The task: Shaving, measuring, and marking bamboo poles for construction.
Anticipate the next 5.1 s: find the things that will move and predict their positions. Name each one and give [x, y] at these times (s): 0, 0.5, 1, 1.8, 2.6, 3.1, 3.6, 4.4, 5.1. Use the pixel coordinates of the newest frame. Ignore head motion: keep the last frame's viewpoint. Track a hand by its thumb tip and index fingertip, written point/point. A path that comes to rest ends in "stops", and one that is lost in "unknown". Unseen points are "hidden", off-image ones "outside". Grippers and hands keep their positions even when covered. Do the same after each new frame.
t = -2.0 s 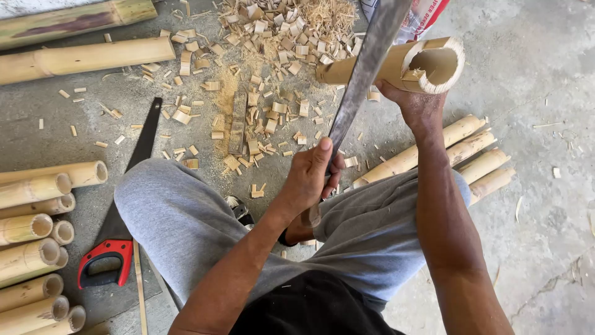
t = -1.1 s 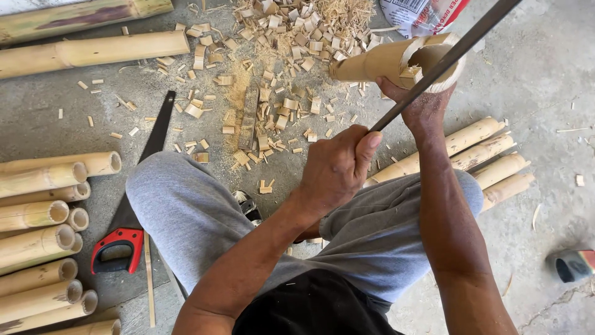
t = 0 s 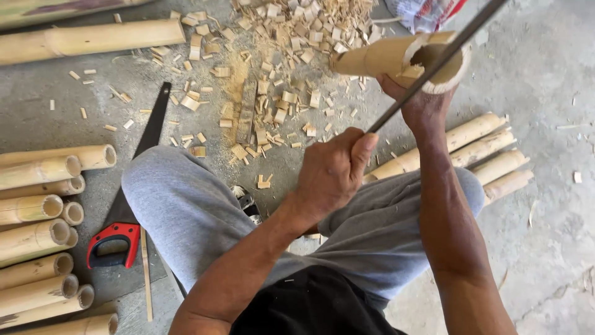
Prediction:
machete with wooden handle: [418, 84] [413, 88] [413, 85] [387, 84] [396, 83] [396, 84] [390, 69] [390, 86] [378, 71]
bamboo pole with notched end: [390, 60] [393, 63] [391, 60] [382, 62] [379, 62] [384, 59] [384, 59] [410, 41] [416, 32]
left hand: [371, 142]/[366, 152] [371, 137]/[358, 148] [370, 138]/[360, 151] [356, 132]/[349, 148] [366, 130]/[355, 144] [365, 130]/[348, 149] [367, 109]/[350, 123] [364, 127]/[371, 157] [353, 126]/[361, 152]
right hand: [379, 81]/[411, 57] [376, 83]/[413, 56] [375, 79]/[408, 57] [366, 83]/[402, 49] [365, 80]/[393, 59] [449, 72]/[468, 44] unknown

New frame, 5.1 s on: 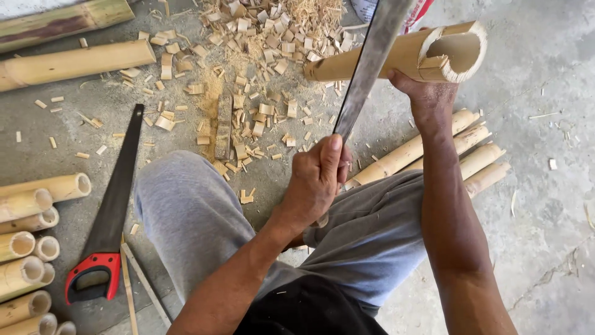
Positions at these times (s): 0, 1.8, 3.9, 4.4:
machete with wooden handle: [360, 88] [370, 114] [26, 292] [61, 146]
bamboo pole with notched end: [395, 60] [377, 66] [337, 52] [346, 47]
left hand: [338, 146]/[348, 169] [334, 161]/[336, 189] [65, 297]/[70, 292] [124, 204]/[131, 211]
right hand: [388, 71]/[415, 43] [385, 68]/[413, 44] [371, 28]/[372, 21] [369, 24]/[368, 16]

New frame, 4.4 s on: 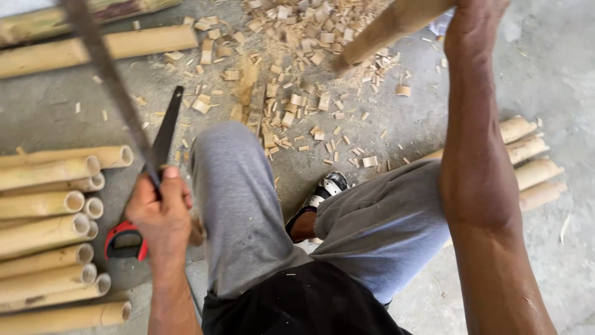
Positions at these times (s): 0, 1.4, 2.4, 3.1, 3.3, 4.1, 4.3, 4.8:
machete with wooden handle: [125, 112] [403, 61] [387, 63] [400, 68] [432, 77] [395, 73] [382, 83] [409, 75]
bamboo pole with notched end: [400, 20] [396, 37] [388, 42] [390, 50] [390, 44] [389, 50] [391, 48] [388, 43]
left hand: [173, 170]/[178, 177] [365, 117]/[361, 124] [354, 117]/[349, 135] [363, 126]/[359, 136] [372, 137]/[367, 137] [363, 126]/[354, 140] [356, 113]/[359, 145] [369, 129]/[363, 135]
right hand: [424, 5]/outside [382, 55]/[433, 10] [379, 64]/[418, 27] [379, 66]/[417, 32] [380, 67]/[417, 33] [378, 71]/[418, 33] [382, 70]/[419, 35] [382, 66]/[415, 34]

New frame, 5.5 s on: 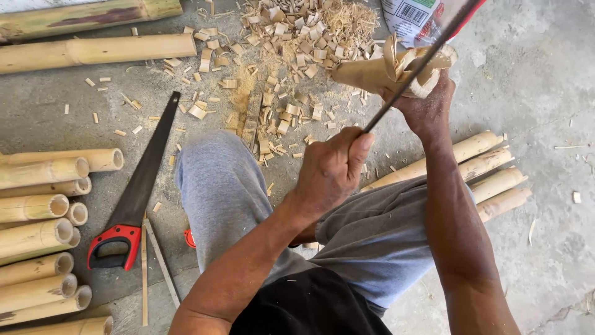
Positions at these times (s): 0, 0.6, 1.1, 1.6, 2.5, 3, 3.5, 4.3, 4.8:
machete with wooden handle: [400, 91] [375, 102] [388, 99] [355, 96] [355, 94] [372, 104] [381, 102] [413, 88] [389, 90]
left hand: [367, 140]/[364, 143] [350, 140]/[350, 149] [340, 150]/[335, 158] [332, 148]/[342, 171] [332, 149]/[344, 171] [336, 153]/[340, 176] [345, 147]/[347, 176] [369, 135]/[362, 145] [360, 130]/[351, 145]
right hand: [380, 92]/[409, 65] [386, 91]/[414, 57] [385, 89]/[416, 56] [391, 88]/[418, 58] [392, 87]/[419, 58] [389, 86]/[417, 59] [384, 93]/[416, 62] [370, 98]/[395, 70] [367, 96]/[397, 60]

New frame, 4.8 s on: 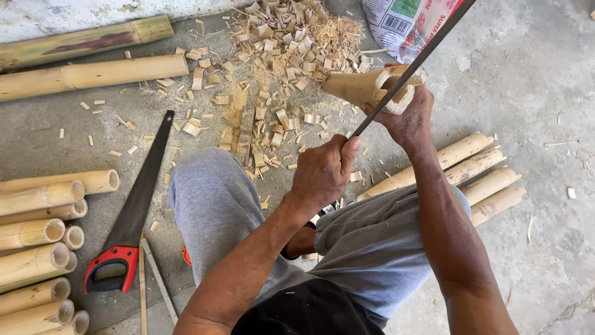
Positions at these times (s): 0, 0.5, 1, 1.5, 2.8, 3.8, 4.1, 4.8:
machete with wooden handle: [383, 102] [383, 100] [378, 98] [362, 98] [352, 104] [371, 105] [392, 100] [379, 100]
bamboo pole with notched end: [365, 87] [365, 88] [356, 85] [356, 85] [389, 75] [380, 77] [379, 80] [374, 82]
left hand: [356, 143]/[348, 156] [359, 140]/[347, 157] [356, 139]/[342, 156] [345, 134]/[336, 152] [327, 153]/[345, 175] [338, 156]/[342, 180] [361, 144]/[354, 153] [354, 141]/[344, 155]
right hand: [361, 107]/[389, 72] [359, 106]/[390, 72] [502, 48]/[537, 16] outside/[408, 7] [391, 90]/[424, 57] [381, 94]/[419, 60] [370, 98]/[412, 62] [366, 101]/[406, 64]

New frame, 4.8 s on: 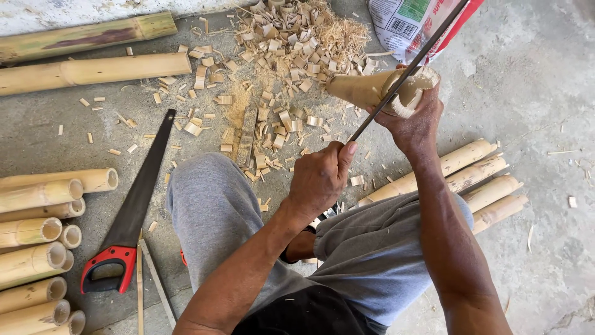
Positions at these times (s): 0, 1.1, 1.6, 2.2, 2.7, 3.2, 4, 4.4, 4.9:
machete with wooden handle: [379, 108] [347, 108] [369, 117] [372, 120] [344, 109] [273, 148] [234, 181] [255, 183] [277, 166]
bamboo pole with notched end: [375, 90] [396, 85] [394, 84] [379, 90] [373, 79] [326, 149] [365, 65] [361, 55] [382, 41]
left hand: [353, 148]/[343, 162] [323, 155]/[336, 179] [339, 161]/[350, 185] [343, 159]/[344, 190] [319, 150]/[327, 176] [258, 198]/[280, 214] [240, 187]/[254, 202] [273, 204]/[275, 200] [281, 202]/[287, 203]
right hand: [366, 108]/[407, 72] [396, 101]/[435, 68] [390, 99]/[428, 70] [380, 106]/[416, 73] [359, 99]/[399, 54] [327, 118]/[320, 126] [353, 70]/[371, 47] [364, 42]/[396, 9] [388, 29]/outside

